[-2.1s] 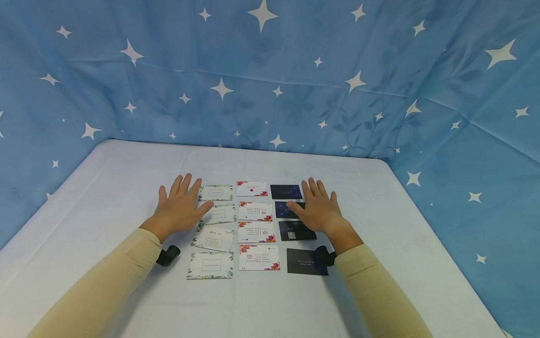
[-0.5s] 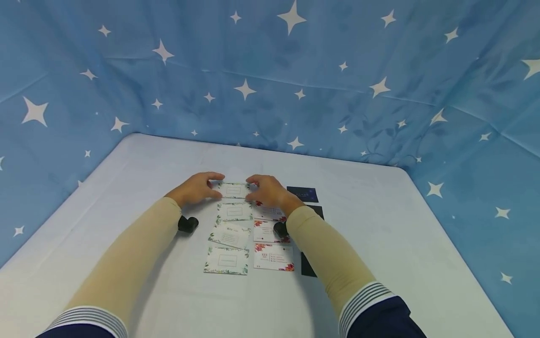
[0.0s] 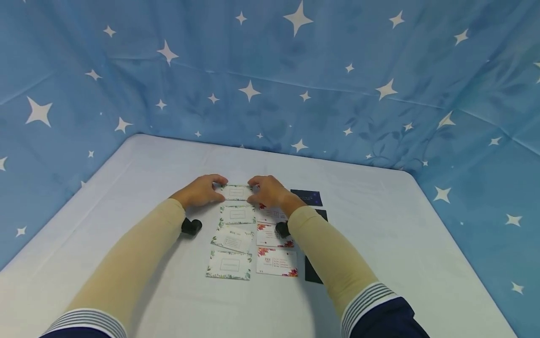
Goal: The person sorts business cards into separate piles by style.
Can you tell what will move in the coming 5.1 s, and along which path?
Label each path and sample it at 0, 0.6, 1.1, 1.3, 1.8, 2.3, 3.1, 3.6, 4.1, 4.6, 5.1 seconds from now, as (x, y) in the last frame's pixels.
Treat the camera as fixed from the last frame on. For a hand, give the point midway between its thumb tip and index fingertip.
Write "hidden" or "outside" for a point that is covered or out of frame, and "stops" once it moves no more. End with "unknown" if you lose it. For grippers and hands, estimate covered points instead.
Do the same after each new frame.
white business card with green leaf border: (237, 192) (231, 181) (227, 174) stops
left hand: (229, 189) (225, 176) (222, 169) (221, 171) (228, 185) (231, 213) (232, 214) (232, 213) (229, 213) (228, 210) (227, 210)
right hand: (251, 191) (247, 180) (243, 174) (243, 173) (247, 190) (249, 212) stops

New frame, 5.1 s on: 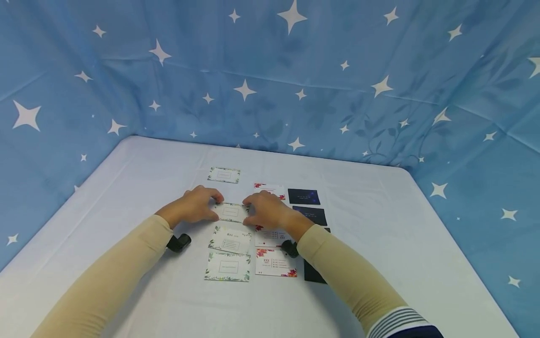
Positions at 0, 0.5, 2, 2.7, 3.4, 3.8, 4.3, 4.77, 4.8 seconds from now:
white business card with green leaf border: (230, 212) (228, 204) (222, 175) stops
left hand: (224, 211) (221, 202) (215, 172) (215, 172) (220, 174) (221, 201) (223, 237) stops
right hand: (246, 213) (244, 206) (237, 174) (237, 174) (239, 181) (245, 211) (243, 242) stops

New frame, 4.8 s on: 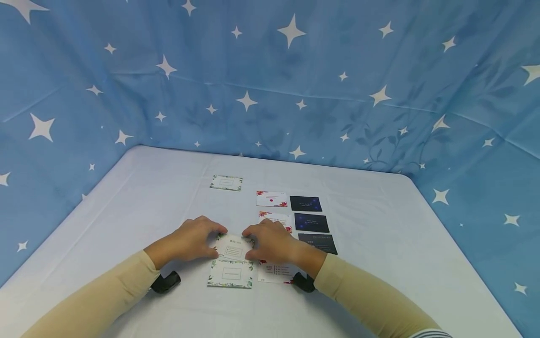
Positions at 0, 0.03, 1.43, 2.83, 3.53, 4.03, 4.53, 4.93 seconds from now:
white business card with green leaves and text: (233, 248) (233, 248) (233, 248) (234, 232) (233, 216) (230, 193) (224, 180) (222, 180)
left hand: (226, 246) (226, 246) (224, 248) (225, 234) (224, 216) (221, 192) (218, 178) (217, 178)
right hand: (246, 248) (246, 248) (247, 248) (249, 232) (248, 218) (243, 194) (236, 180) (236, 181)

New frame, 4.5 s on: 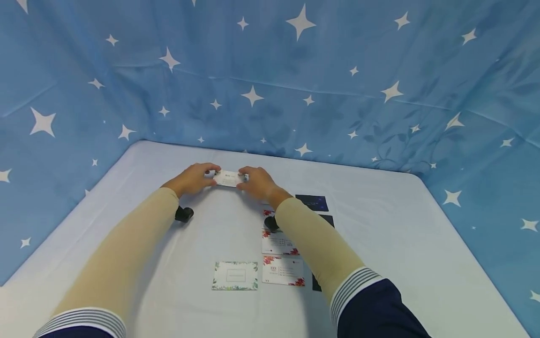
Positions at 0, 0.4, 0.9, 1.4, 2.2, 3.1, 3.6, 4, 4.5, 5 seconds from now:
white business card with green leaf border: (235, 275) (235, 275) (235, 275) (235, 275) (235, 275) (234, 273) (234, 270) (235, 268) (237, 248) (231, 198)
left hand: (222, 176) (221, 176) (222, 176) (226, 179) (233, 247) (236, 273) (235, 275) (235, 272) (233, 248) (227, 198)
right hand: (241, 178) (240, 178) (242, 179) (244, 184) (249, 255) (251, 270) (251, 271) (251, 268) (253, 248) (247, 199)

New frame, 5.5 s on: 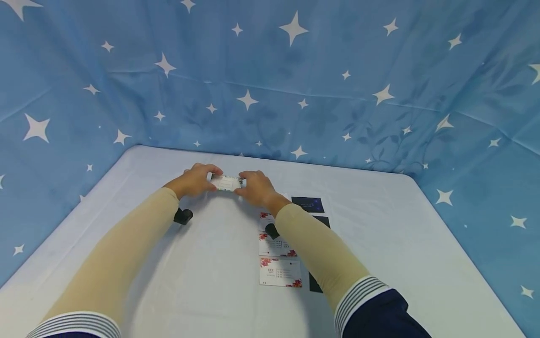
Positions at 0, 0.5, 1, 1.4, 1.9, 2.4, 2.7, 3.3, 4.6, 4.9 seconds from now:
white business card with red flowers and dot: hidden hidden hidden hidden hidden hidden hidden (274, 200) (267, 192) (262, 186)
left hand: (223, 182) (222, 180) (221, 180) (214, 183) (216, 183) (216, 184) (218, 179) (261, 184) (261, 189) (256, 184)
right hand: (240, 182) (239, 181) (241, 181) (244, 184) (240, 185) (241, 183) (244, 181) (278, 188) (279, 191) (274, 186)

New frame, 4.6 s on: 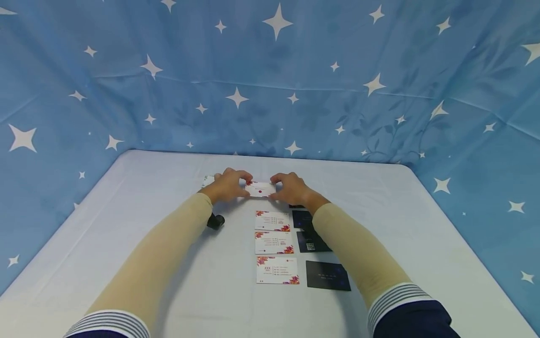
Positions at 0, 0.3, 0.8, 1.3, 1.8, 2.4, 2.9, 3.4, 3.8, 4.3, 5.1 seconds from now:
white business card with red flowers and text: (273, 221) (273, 221) (273, 221) (273, 221) (273, 221) (270, 218) (268, 217) (255, 192) (249, 185) stops
left hand: (255, 187) (250, 183) (246, 184) (252, 186) (265, 215) (264, 218) (262, 217) (250, 193) (244, 185) stops
right hand: (273, 189) (268, 183) (265, 184) (268, 187) (281, 216) (282, 219) (281, 218) (269, 194) (262, 187) stops

